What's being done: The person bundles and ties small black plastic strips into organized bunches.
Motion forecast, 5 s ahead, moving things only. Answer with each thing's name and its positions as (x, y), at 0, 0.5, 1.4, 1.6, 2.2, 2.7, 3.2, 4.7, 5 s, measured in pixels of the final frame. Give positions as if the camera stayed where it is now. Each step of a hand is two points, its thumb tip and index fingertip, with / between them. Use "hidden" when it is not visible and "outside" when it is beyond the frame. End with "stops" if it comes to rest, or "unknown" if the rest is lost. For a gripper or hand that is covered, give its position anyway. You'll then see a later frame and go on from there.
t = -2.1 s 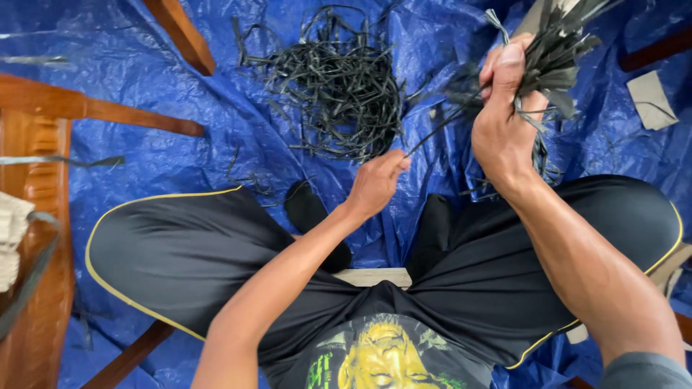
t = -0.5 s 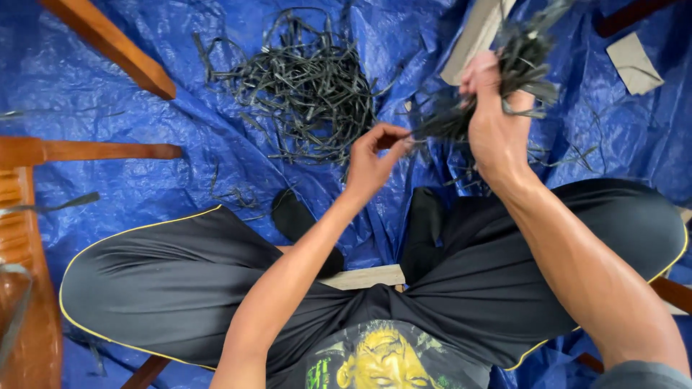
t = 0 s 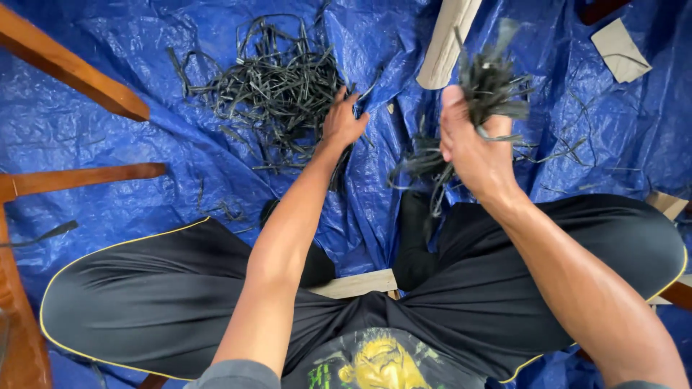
bundle of black plastic strips: (479, 103) (454, 95) (513, 96) (515, 93) (389, 97) (459, 64) (379, 117) (423, 83) (475, 75)
black plastic strip: hidden hidden (386, 98) (370, 95) (328, 103) (318, 105) (307, 110) hidden hidden
left hand: (366, 112)/(357, 90) (389, 99)/(400, 80) (398, 105)/(383, 91) (370, 83)/(370, 78) (319, 128)/(309, 124) (268, 102)/(269, 89) (287, 114)/(290, 109) (410, 185)/(390, 119) (412, 186)/(407, 175)
right hand: (450, 90)/(451, 122) (427, 91)/(421, 76) (474, 89)/(467, 105) (480, 78)/(473, 97) (355, 81)/(338, 83) (442, 37)/(428, 77) (369, 71)/(359, 103) (399, 56)/(395, 97) (447, 46)/(442, 87)

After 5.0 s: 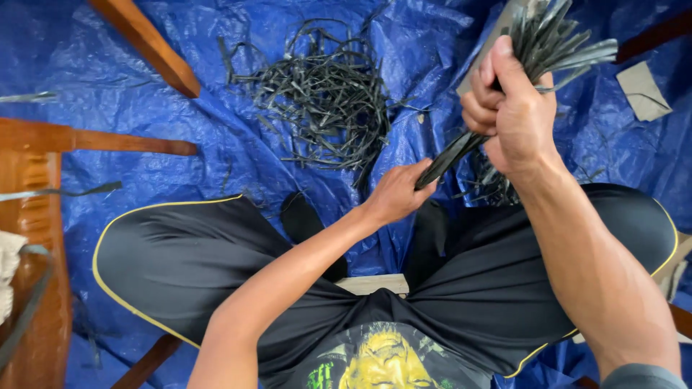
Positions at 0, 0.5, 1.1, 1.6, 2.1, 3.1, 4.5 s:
bundle of black plastic strips: (517, 76) (564, 88) (504, 88) (464, 71) (530, 56) (458, 78) (469, 92)
left hand: (436, 181)/(431, 170) (398, 123)/(397, 119) (372, 61)/(370, 53) (364, 127)/(357, 109) (298, 69)/(291, 66) (361, 62)/(363, 50) (374, 178)/(383, 178)
right hand: (505, 39)/(494, 77) (540, 68)/(532, 105) (475, 72)/(461, 92) (444, 36)/(429, 65) (533, 23)/(493, 60) (421, 72)/(427, 96) (462, 49)/(450, 71)

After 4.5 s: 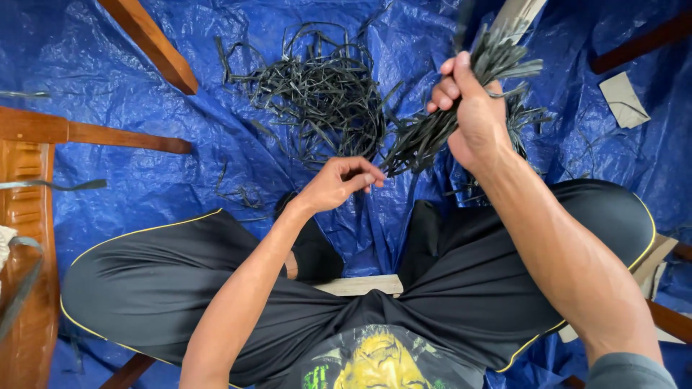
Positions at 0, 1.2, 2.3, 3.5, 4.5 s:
bundle of black plastic strips: (467, 95) (462, 108) (469, 94) (432, 95) (411, 79)
left hand: (372, 178)/(381, 179) (317, 137)/(314, 122) (363, 171)/(370, 164) (293, 120)/(292, 107) (289, 181)/(276, 171)
right hand: (462, 53)/(449, 74) (428, 92)/(444, 116) (472, 45)/(456, 62) (400, 83)/(402, 103) (392, 71)/(392, 76)

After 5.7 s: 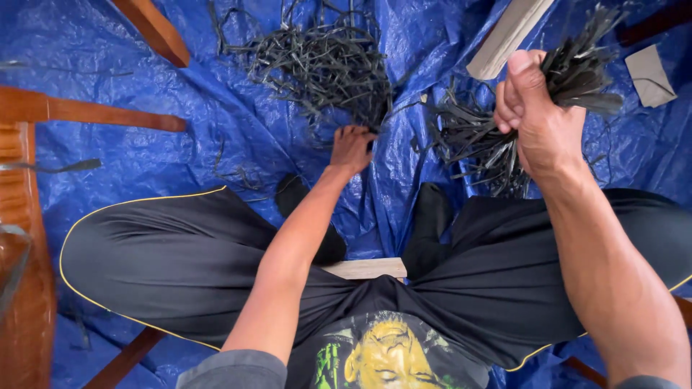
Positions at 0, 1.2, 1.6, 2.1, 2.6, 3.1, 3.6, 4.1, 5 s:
bundle of black plastic strips: (551, 86) (556, 49) (450, 85) (467, 59) (493, 44) (515, 26) (505, 30) (486, 49) (441, 55)
few long black plastic strips: hidden (327, 11) (359, 16) (408, 96) hidden hidden hidden hidden (356, 25)
left hand: (373, 159)/(376, 140) (343, 9)/outside (349, 48)/(357, 33) (361, 150)/(364, 143) (341, 144)/(342, 137) (317, 116)/(325, 110) (323, 62)/(324, 41) (371, 109)/(371, 102) (351, 8)/(361, 5)
right hand: (516, 57)/(524, 90) (512, 23)/(519, 64) (430, 49)/(400, 57) (459, 9)/(433, 15) outside/(460, 11) outside outside/(455, 16) (463, 0)/(443, 32) (402, 40)/(387, 60)

